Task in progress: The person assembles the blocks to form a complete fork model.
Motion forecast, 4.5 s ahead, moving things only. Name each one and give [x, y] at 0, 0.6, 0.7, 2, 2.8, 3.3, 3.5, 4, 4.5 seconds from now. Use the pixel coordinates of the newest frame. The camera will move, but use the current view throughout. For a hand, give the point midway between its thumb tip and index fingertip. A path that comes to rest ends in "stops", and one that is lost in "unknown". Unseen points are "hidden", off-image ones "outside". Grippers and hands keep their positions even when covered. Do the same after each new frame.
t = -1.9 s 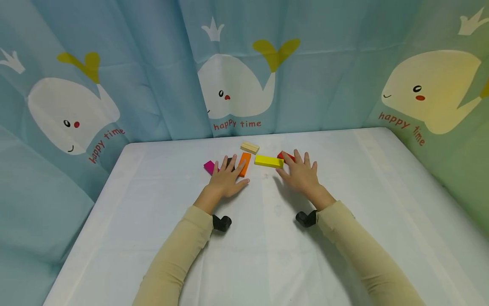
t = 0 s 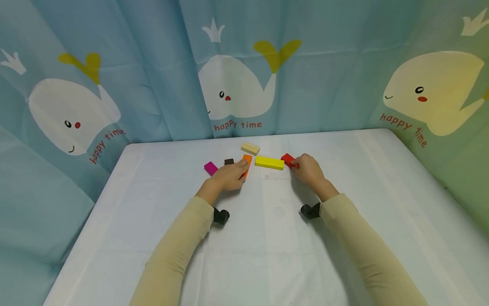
orange block: [246, 167] [247, 170] [247, 171] [248, 176] [249, 179] [250, 182] [251, 183] stops
red block: [290, 162] [295, 166] [295, 166] [295, 176] [293, 183] [291, 187] [290, 189] [289, 190] [287, 193]
left hand: [257, 171] [258, 175] [259, 175] [262, 181] [263, 184] unknown
right hand: [304, 166] [307, 171] [307, 172] [306, 183] [303, 191] [301, 194] [299, 196] [298, 199] [298, 202]

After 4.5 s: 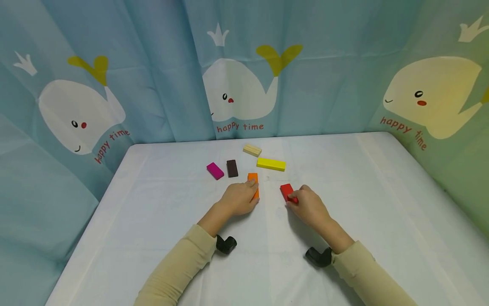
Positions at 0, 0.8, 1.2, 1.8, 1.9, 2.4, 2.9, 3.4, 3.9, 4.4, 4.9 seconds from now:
orange block: [254, 186] [254, 186] [254, 188] [256, 191] [257, 192] [258, 193] [260, 195] [262, 196] [262, 197] stops
red block: [289, 194] [288, 195] [288, 197] [286, 204] [285, 205] [284, 209] [281, 216] [278, 222] [274, 226] [269, 227] [266, 228]
left hand: [267, 192] [265, 187] [266, 189] [268, 191] [269, 192] [270, 194] [272, 196] [273, 198] [274, 200] stops
right hand: [299, 202] [296, 194] [294, 198] [294, 204] [293, 205] [291, 211] [288, 219] [286, 226] [282, 232] [278, 234] [276, 234]

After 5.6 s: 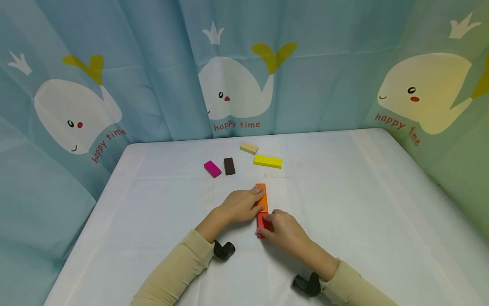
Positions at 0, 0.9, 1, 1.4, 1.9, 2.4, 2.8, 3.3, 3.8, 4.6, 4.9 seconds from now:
right hand: [271, 231] [272, 225] [272, 225] [273, 224] [272, 224] [278, 202] [278, 184] [277, 171] [278, 165] [284, 161] [284, 162]

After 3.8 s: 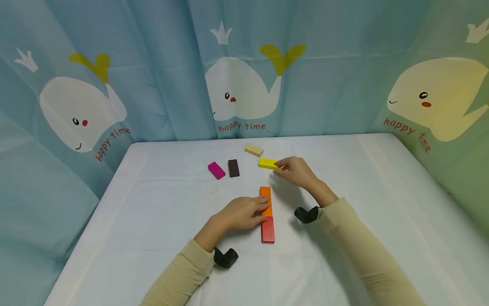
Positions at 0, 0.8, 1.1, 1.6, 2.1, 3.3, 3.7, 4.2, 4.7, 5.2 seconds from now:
yellow block: [273, 164] [272, 164] [273, 164] [272, 165] [271, 166] [269, 169] [267, 172] [266, 172] stops

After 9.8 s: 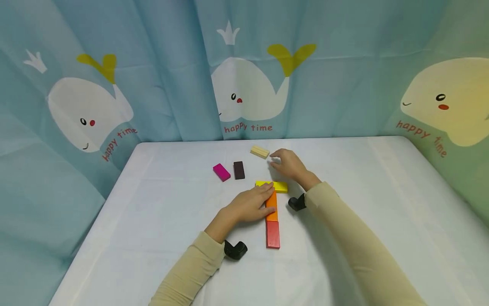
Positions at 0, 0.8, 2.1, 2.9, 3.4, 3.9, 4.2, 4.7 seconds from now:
natural wood block: [260, 152] [259, 152] [261, 154] [263, 157] [266, 159] [267, 161] [268, 163] [270, 165]
right hand: [280, 160] [275, 155] [276, 157] [278, 159] [281, 162] [283, 165] [284, 166] [286, 169]

